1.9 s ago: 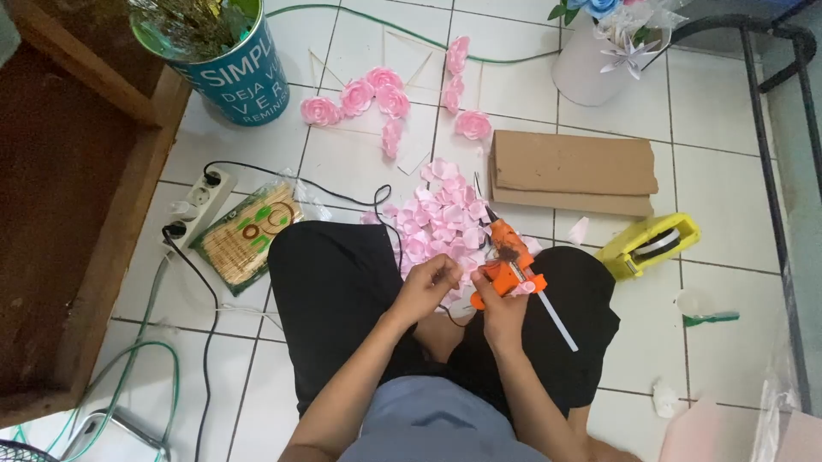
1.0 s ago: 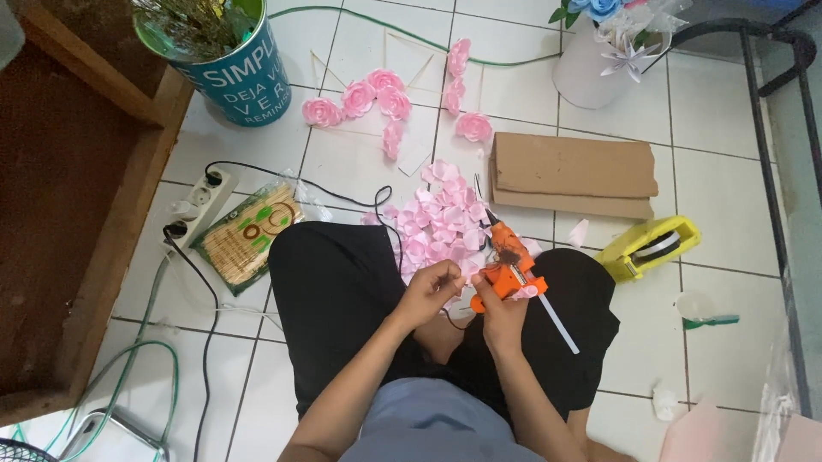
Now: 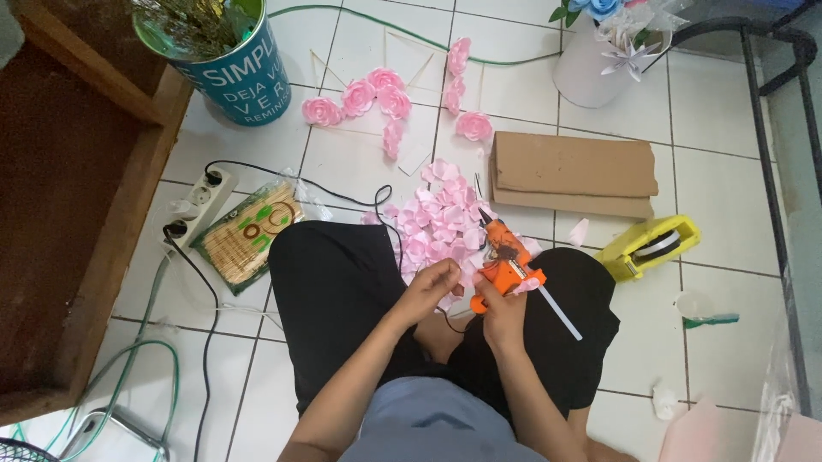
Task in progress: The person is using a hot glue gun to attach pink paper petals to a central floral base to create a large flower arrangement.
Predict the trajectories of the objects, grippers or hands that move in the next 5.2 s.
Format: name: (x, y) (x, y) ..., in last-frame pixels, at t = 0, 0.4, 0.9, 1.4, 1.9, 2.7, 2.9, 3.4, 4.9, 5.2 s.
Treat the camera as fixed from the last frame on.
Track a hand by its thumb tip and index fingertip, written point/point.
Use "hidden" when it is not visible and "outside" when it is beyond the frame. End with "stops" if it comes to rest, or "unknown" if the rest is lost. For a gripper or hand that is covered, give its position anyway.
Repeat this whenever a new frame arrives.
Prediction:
orange hot glue gun: (507, 253) (502, 253) (507, 258) (509, 253) (497, 253) (500, 251) (516, 247) (503, 252) (491, 254) (474, 266)
pink petal: (466, 275) (465, 274) (468, 271) (468, 273) (461, 275) (452, 266) hidden hidden hidden hidden
left hand: (459, 272)/(461, 284) (460, 273)/(459, 285) (475, 282)/(466, 272) (458, 271)/(464, 279) (455, 269)/(455, 282) (438, 254)/(452, 262) (416, 256)/(423, 266) (406, 247)/(404, 236) (415, 238)/(406, 223) (412, 233)/(408, 228)
right hand: (473, 277)/(490, 274) (467, 281)/(486, 272) (471, 278)/(492, 269) (474, 275)/(490, 267) (461, 282)/(480, 271) (468, 272)/(487, 264) (481, 257)/(494, 254) (481, 264)/(486, 265) (474, 270)/(476, 275) (463, 280)/(471, 281)

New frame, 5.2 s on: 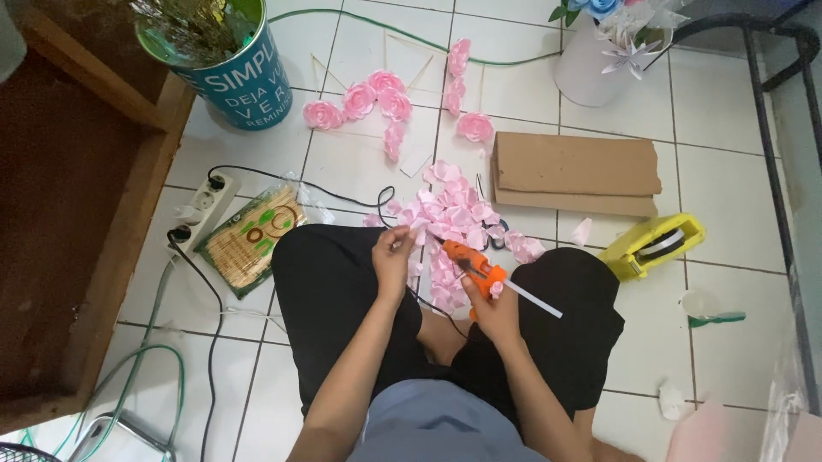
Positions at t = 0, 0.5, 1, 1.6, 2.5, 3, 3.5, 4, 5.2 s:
orange hot glue gun: (475, 266) (474, 264) (495, 255) (512, 250) stops
pink petal: (419, 231) (426, 239) (433, 239) (461, 267) (464, 268) (464, 275) stops
left hand: (414, 234)/(410, 229) (422, 235)/(419, 230) (426, 235)/(427, 232) (457, 281)/(453, 248) (465, 267)/(456, 273) (462, 276)/(459, 289) (461, 274)/(457, 299) (458, 274)/(458, 286) (461, 272)/(459, 280)
right hand: (464, 280)/(473, 281) (464, 282)/(473, 285) (485, 268)/(480, 279) (474, 269)/(493, 265) (467, 278)/(488, 266) (469, 277)/(491, 267) (467, 278)/(489, 269) (465, 278)/(487, 269) (478, 268)/(491, 265)

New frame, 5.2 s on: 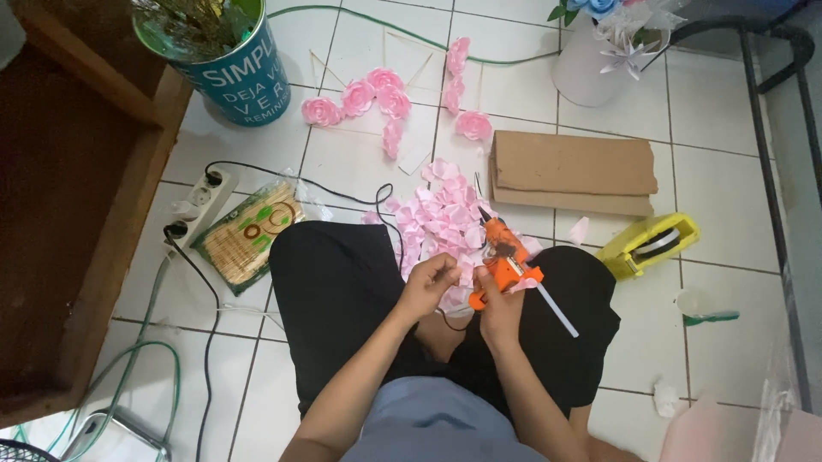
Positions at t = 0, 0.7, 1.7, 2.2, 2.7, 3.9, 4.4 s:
orange hot glue gun: (506, 252) (513, 254) (501, 251) (509, 249) (500, 250) (492, 249) (478, 263)
left hand: (461, 270)/(458, 278) (470, 282)/(467, 266) (456, 271)/(458, 268) (407, 237)/(409, 238) (406, 231)/(409, 230) (404, 233)/(401, 227) (416, 232)/(411, 226)
right hand: (478, 266)/(490, 263) (475, 274)/(503, 264) (467, 277)/(483, 266) (481, 262)/(489, 261) (477, 265)/(485, 263) (472, 267)/(478, 265) (471, 281)/(476, 281)

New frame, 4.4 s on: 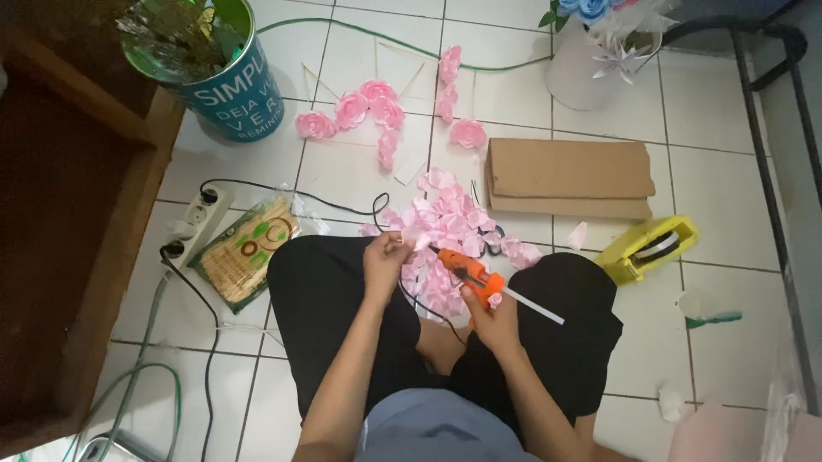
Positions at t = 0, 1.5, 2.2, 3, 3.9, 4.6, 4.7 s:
orange hot glue gun: (473, 273) (504, 260) stops
pink petal: (416, 240) (458, 290) (458, 278) stops
left hand: (410, 244)/(405, 238) (454, 299)/(452, 291) (457, 275)/(449, 285) (460, 285)/(454, 296) (458, 280)/(449, 293) (452, 278)/(455, 302) (452, 279)/(454, 298)
right hand: (466, 291)/(471, 291) (471, 283)/(485, 279) (458, 285)/(480, 280) (463, 283)/(490, 274) stops

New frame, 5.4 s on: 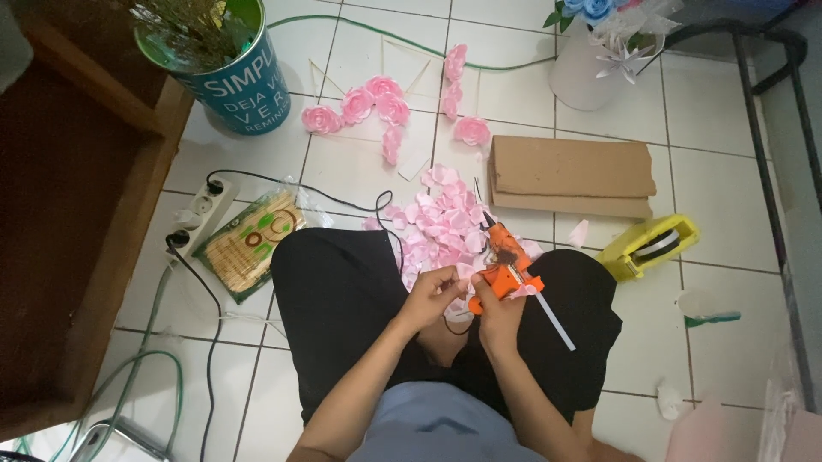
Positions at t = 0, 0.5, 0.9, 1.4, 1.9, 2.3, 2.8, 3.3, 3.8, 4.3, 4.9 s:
left hand: (468, 285)/(461, 295) (466, 280)/(460, 290) (466, 276)/(461, 288) (463, 281)/(452, 291) (464, 286)/(453, 296) (468, 289)/(464, 274) (453, 269)/(468, 274) (459, 276)/(462, 278) (409, 237)/(402, 250) (406, 239)/(403, 243) (406, 238)/(409, 232)

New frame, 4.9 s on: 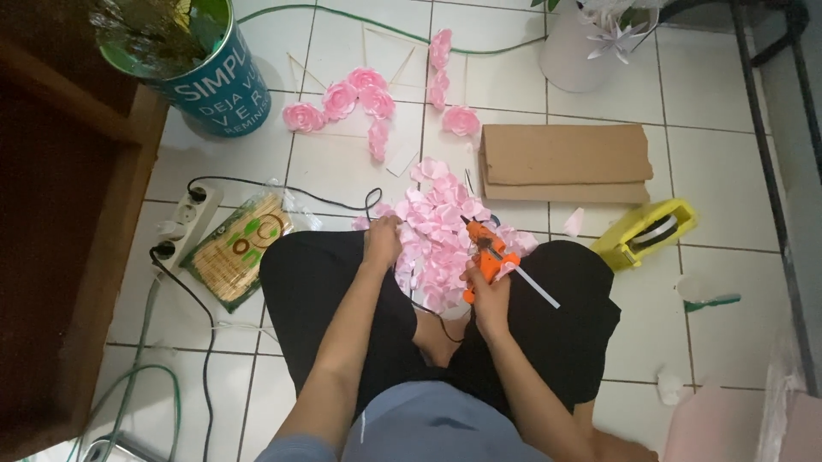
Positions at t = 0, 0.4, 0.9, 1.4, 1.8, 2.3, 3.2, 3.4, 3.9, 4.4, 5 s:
orange hot glue gun: (488, 249) (486, 248) (486, 248) (469, 266) (464, 267) (487, 250) (498, 255) stops
pink petal: hidden hidden (406, 230) (413, 239) (412, 239) (432, 255) (453, 269) (450, 266) (455, 269) (455, 277) (453, 280)
left hand: (397, 231)/(399, 225) (399, 235)/(400, 234) (403, 229)/(407, 220) (409, 243)/(404, 229) (412, 245)/(408, 230) (431, 265)/(429, 242) (457, 274)/(451, 270) (447, 264)/(445, 271) (454, 271)/(446, 273) (452, 272)/(449, 280) (444, 268)/(449, 292)
right hand: (467, 262)/(471, 262) (466, 263)/(471, 263) (468, 265)/(472, 265) (460, 286)/(470, 280) (456, 287)/(463, 280) (470, 270)/(477, 266) (461, 280)/(487, 267) (456, 275)/(484, 260) stops

